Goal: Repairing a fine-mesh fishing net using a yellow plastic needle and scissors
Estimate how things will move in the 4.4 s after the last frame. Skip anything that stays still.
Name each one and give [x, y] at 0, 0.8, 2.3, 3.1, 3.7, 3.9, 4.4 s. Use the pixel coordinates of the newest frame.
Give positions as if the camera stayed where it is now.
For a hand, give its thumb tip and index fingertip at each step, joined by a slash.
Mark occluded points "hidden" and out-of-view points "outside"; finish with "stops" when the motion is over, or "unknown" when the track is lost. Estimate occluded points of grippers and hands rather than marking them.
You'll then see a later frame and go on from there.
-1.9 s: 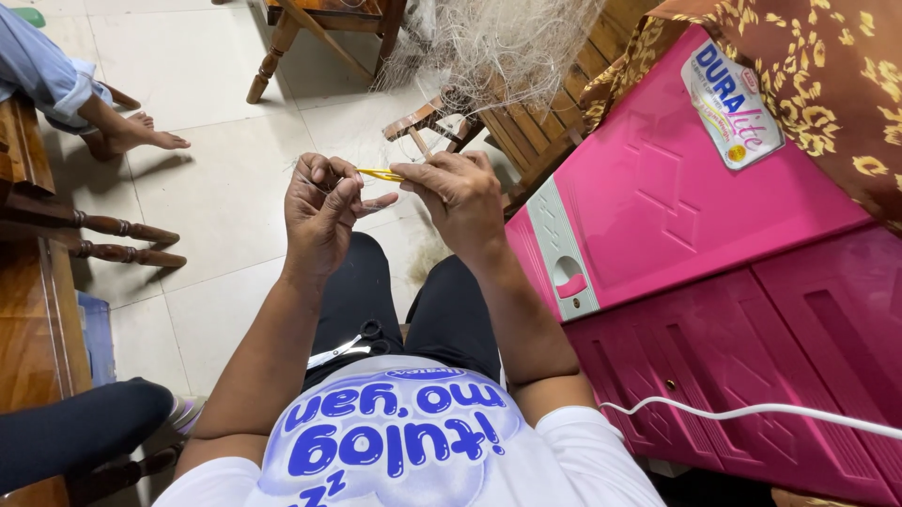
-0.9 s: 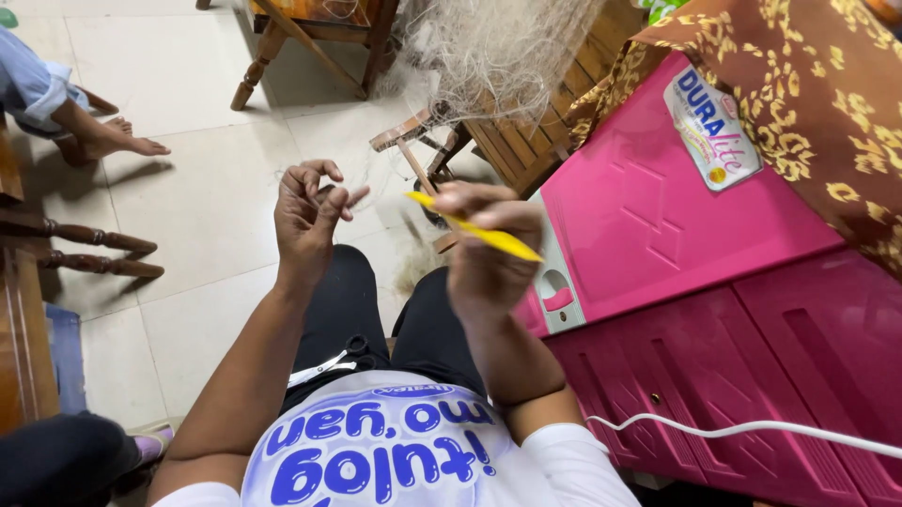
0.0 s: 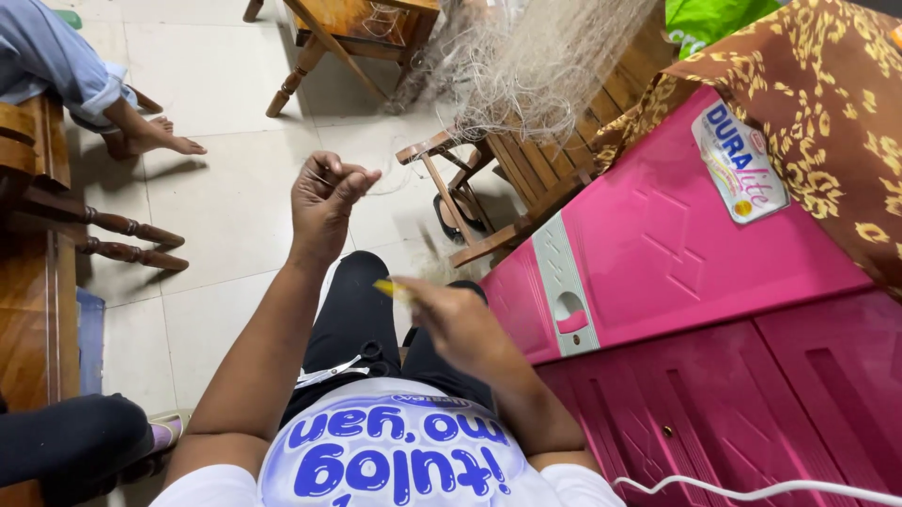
yellow plastic netting needle: [400, 292] [340, 300] [335, 238] [375, 216] [365, 231] [367, 231] [372, 231]
fine-mesh white fishing net: [543, 63] [542, 71] [544, 86] [547, 97] [543, 89] stops
left hand: [361, 174]/[335, 170] [310, 199]/[355, 194] [335, 196]/[373, 207] [414, 195]/[415, 217] [371, 175]/[381, 192] stops
right hand: [414, 310]/[393, 280] [347, 306]/[319, 275] [364, 280]/[353, 256] [355, 268]/[364, 269] [383, 284]/[374, 283] [380, 367]/[375, 355] [381, 354]/[377, 347]

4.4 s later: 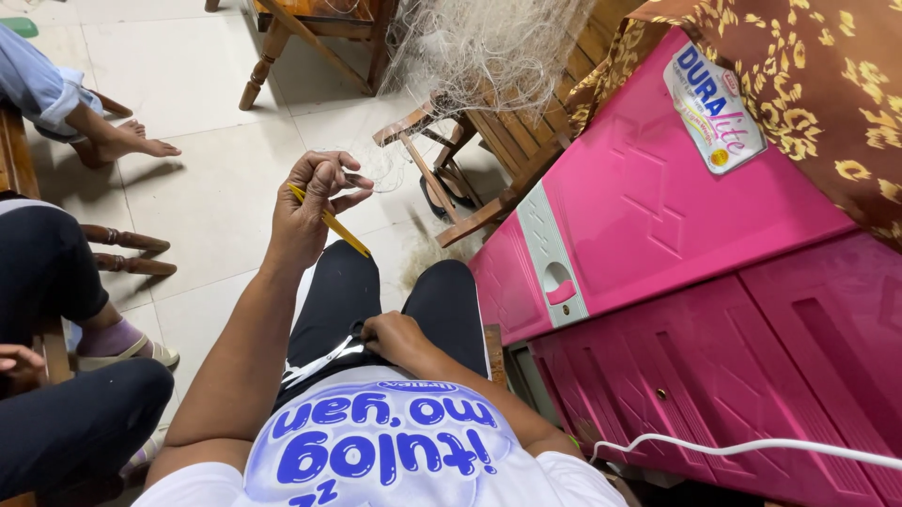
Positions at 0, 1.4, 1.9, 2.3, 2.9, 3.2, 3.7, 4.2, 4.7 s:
yellow plastic netting needle: [330, 221] [345, 217] [346, 219] [347, 234] [349, 237] [351, 238] [339, 228] [327, 235] [342, 244]
black-handled metal scissors: [334, 353] [432, 277] [390, 266] [386, 264] [380, 253] [377, 248] [371, 277] [330, 356] [320, 366]
fine-mesh white fishing net: [496, 51] [477, 57] [476, 53] [493, 48] [492, 55] [488, 58] [485, 62] [477, 57] [472, 63]
left hand: [326, 163]/[341, 180] [341, 159]/[354, 172] [340, 158]/[355, 177] [337, 176]/[352, 192] [341, 180]/[355, 198] [343, 180]/[356, 198] [330, 169]/[344, 187] [321, 174]/[332, 194] [329, 182]/[342, 200]
right hand: [368, 344]/[364, 337] [426, 282]/[426, 272] [409, 300]/[405, 295] [407, 297]/[406, 308] [395, 283]/[410, 299] [392, 280]/[409, 298] [387, 318]/[408, 316] [359, 353]/[360, 340] [347, 361]/[342, 360]

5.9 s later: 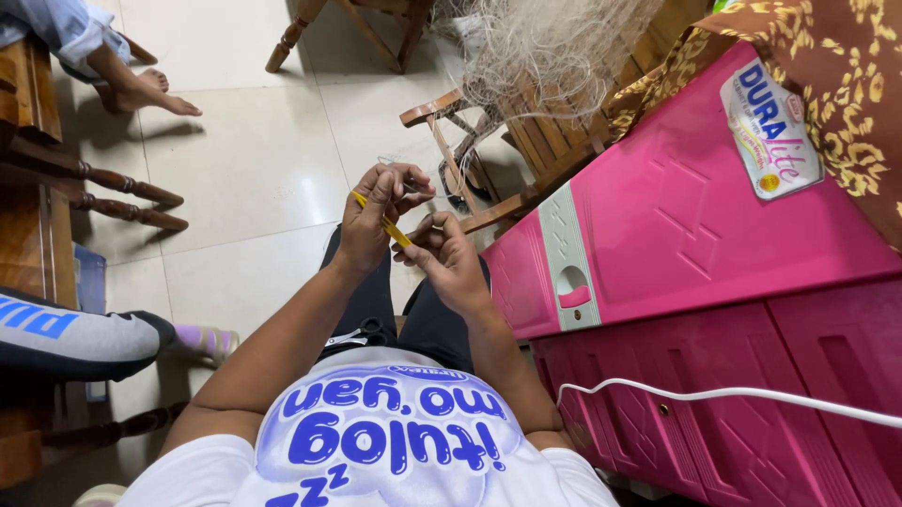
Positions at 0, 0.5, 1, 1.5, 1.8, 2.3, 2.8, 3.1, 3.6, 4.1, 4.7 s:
yellow plastic netting needle: [386, 224] [436, 228] [453, 186] [512, 206] [522, 211] [475, 216] [446, 203] [479, 181] [539, 186] [545, 209] [575, 218]
fine-mesh white fishing net: [547, 56] [541, 43] [553, 40] [551, 45] [545, 35] [540, 36] [559, 45] [553, 24] [538, 7] [538, 33] [557, 25]
left hand: [384, 172]/[396, 192] [287, 166]/[340, 132] [292, 166]/[342, 134] [291, 143]/[287, 105] [279, 133]/[278, 98] [302, 113]/[301, 88] [396, 163]/[421, 157] [351, 159]/[366, 166] [258, 115]/[279, 117] [273, 112]/[291, 115] [274, 105]/[278, 118]
right hand: [409, 247]/[418, 229] [433, 240]/[433, 231] [429, 178]/[407, 152] [488, 182]/[487, 178] [500, 186]/[500, 185] [426, 192]/[431, 190] [399, 181]/[403, 175] [428, 163]/[436, 157] [515, 166]/[523, 161] [529, 187]/[533, 184] [561, 198]/[566, 194]

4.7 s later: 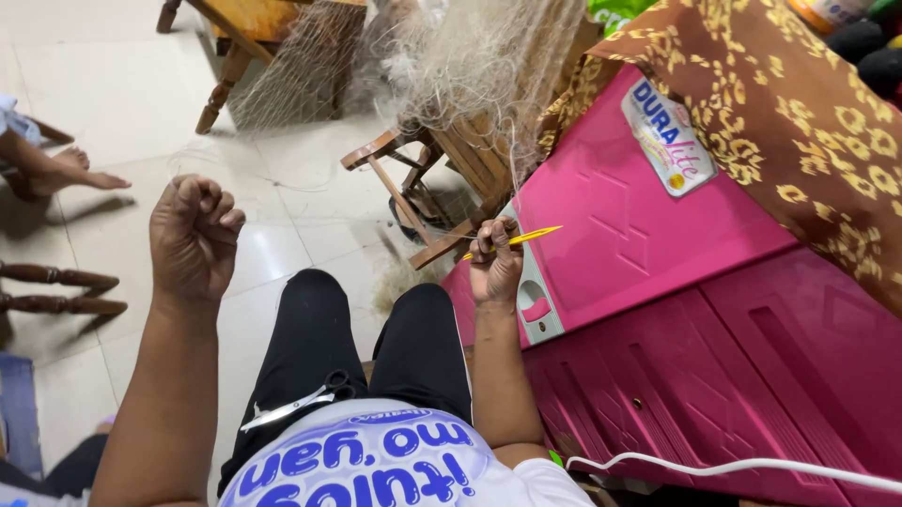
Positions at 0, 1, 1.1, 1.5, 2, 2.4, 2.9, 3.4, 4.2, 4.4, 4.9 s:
yellow plastic netting needle: [513, 241] [482, 250] [470, 250] [453, 247] [476, 248] [478, 251] [465, 252] [458, 256] [441, 255] [436, 254] [432, 253]
fine-mesh white fishing net: [458, 73] [451, 103] [450, 106] [456, 109] [448, 98] [455, 99] [446, 109] [443, 105] [442, 102] [436, 102] [442, 98]
left hand: [192, 183]/[199, 194] [212, 152]/[199, 154] [226, 148]/[223, 141] [353, 219]/[428, 251] [324, 201]/[340, 196] [285, 203]/[302, 195] [269, 203]/[286, 204] [257, 202]/[271, 207] [254, 207]/[257, 195] [267, 212]/[268, 194] [309, 210]/[299, 187]
right hand: [496, 224]/[501, 220] [456, 232]/[463, 231] [442, 233]/[448, 231] [427, 227]/[430, 226] [463, 224]/[462, 223] [463, 231]/[464, 229] [446, 235]/[448, 233] [436, 238]/[437, 236] [413, 238]/[414, 237] [406, 240]/[409, 237] [400, 238]/[403, 235]

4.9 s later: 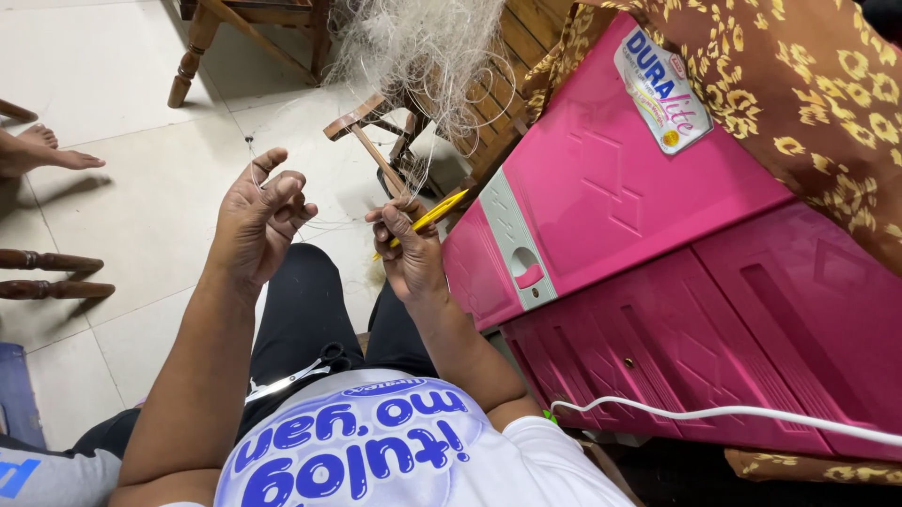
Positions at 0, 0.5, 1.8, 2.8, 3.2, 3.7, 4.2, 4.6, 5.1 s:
yellow plastic netting needle: [423, 223] [422, 220] [395, 223] [416, 215] [417, 211] [414, 215] [415, 220] [406, 216] [404, 210]
fine-mesh white fishing net: [426, 54] [429, 51] [403, 54] [401, 55] [400, 52] [416, 50] [416, 56] [409, 58] [407, 55]
left hand: [290, 182]/[278, 158] [323, 196]/[330, 176] [289, 191]/[256, 183] [221, 169]/[205, 163] [241, 175]/[213, 165] [283, 168]/[290, 150] [266, 167]/[276, 174] [234, 166]/[251, 176] [239, 177]/[256, 186]
right hand: [388, 208]/[391, 205] [387, 206]/[389, 202] [363, 208]/[361, 208] [388, 196]/[384, 192] [388, 193]/[384, 189] [387, 200]/[386, 197] [381, 202]/[380, 200] [370, 200]/[367, 196] [369, 196]/[366, 193]

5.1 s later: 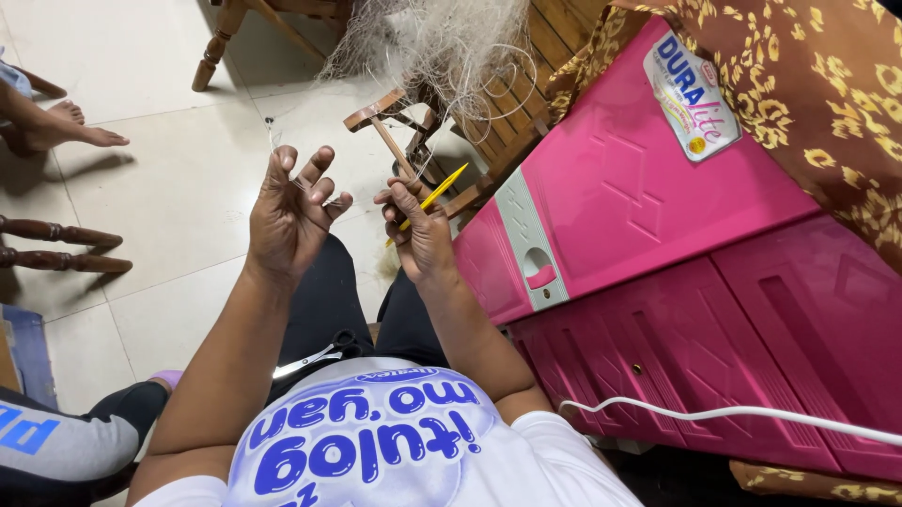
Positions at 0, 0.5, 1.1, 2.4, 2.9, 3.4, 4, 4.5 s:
yellow plastic netting needle: [428, 201] [396, 239] [355, 330] [413, 268] [420, 269] [434, 270] [433, 267] [435, 263]
black-handled metal scissors: [318, 356] [318, 356] [333, 344] [389, 258] [391, 255] [404, 260] [398, 254] [398, 250]
left hand: [274, 158]/[289, 168] [267, 164]/[282, 173] [275, 169]/[287, 180] [264, 173]/[276, 190] [279, 175]/[292, 191] [296, 173]/[306, 188] [302, 178]/[312, 190] [304, 179]/[314, 191]
right hand: [396, 185]/[392, 183] [348, 253]/[347, 244] [355, 349]/[354, 334] [408, 299]/[408, 299] [408, 295]/[417, 299] [427, 296]/[423, 308] [421, 292]/[423, 302] [420, 288]/[425, 300]

